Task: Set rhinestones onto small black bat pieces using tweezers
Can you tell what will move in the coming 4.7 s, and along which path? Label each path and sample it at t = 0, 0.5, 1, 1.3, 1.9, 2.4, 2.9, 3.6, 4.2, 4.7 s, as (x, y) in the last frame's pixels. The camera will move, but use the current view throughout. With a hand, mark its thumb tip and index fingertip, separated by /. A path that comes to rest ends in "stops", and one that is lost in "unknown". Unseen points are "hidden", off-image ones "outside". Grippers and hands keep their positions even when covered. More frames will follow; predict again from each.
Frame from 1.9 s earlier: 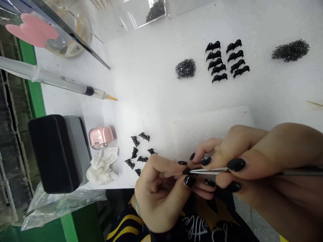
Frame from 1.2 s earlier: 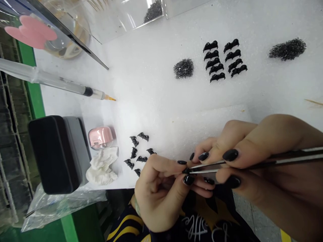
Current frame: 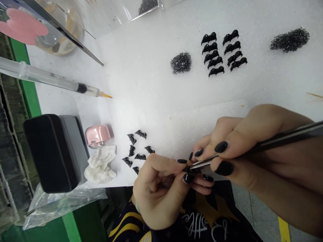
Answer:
black-handled metal tweezers: (257, 147) (255, 141) hidden hidden (252, 138) (254, 133) (260, 131) hidden (252, 205) (272, 3)
small black bat piece: (189, 169) (190, 170) (193, 171) (193, 170) (194, 170) (193, 169) (194, 169) (191, 172) (203, 176) (236, 25)
left hand: (187, 172)/(189, 168) (183, 172)/(188, 170) (187, 173)/(191, 171) (187, 170)/(191, 170) (187, 173)/(191, 170) (186, 171)/(187, 172) (189, 169)/(189, 173) (182, 168)/(190, 167) (178, 170)/(176, 149) (197, 181)/(210, 166)
right hand: (213, 167)/(229, 165) (211, 161)/(228, 156) unknown

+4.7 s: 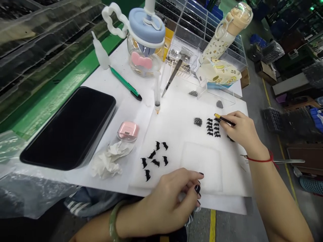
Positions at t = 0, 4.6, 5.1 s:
black-handled metal tweezers: (228, 122) hidden (225, 179)
small black bat piece: (165, 145) hidden (199, 182)

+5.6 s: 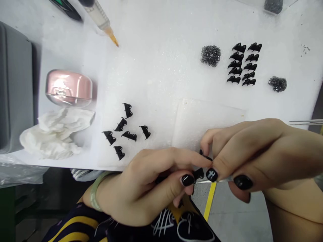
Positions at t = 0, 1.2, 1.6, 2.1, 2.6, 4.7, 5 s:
black-handled metal tweezers: hidden (275, 160) (262, 161) (262, 160) (265, 162) hidden (269, 149)
small black bat piece: (198, 174) (184, 177) (180, 178) (180, 179) (184, 181) (189, 158) (190, 159)
left hand: (183, 181)/(219, 167) (188, 177)/(197, 171) (190, 176)/(182, 172) (187, 178)/(182, 175) (194, 180)/(184, 174) (187, 160)/(200, 158) (186, 161)/(199, 158)

